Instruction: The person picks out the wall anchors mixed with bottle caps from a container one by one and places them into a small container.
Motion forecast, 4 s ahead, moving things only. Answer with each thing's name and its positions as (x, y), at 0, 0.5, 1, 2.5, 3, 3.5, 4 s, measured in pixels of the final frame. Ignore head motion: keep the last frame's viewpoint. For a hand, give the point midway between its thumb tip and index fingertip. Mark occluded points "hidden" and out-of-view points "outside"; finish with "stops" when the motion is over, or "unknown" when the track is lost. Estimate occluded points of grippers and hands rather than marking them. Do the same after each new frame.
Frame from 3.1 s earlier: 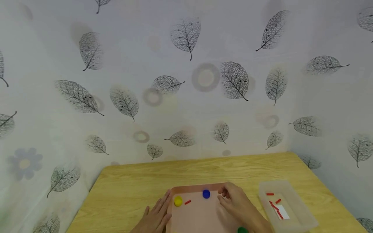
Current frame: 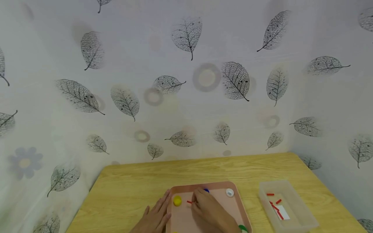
red plastic wall anchor: (190, 202) (196, 201) (204, 201) (247, 185) (261, 183) (269, 183) hidden
right hand: (192, 204) (198, 204) (207, 204) (250, 189) (263, 186) (272, 188) (274, 189)

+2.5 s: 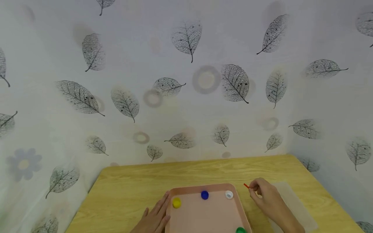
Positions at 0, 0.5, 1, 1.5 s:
red plastic wall anchor: (247, 186) (261, 184) (269, 185) hidden
right hand: (250, 191) (263, 188) (271, 190) (274, 191)

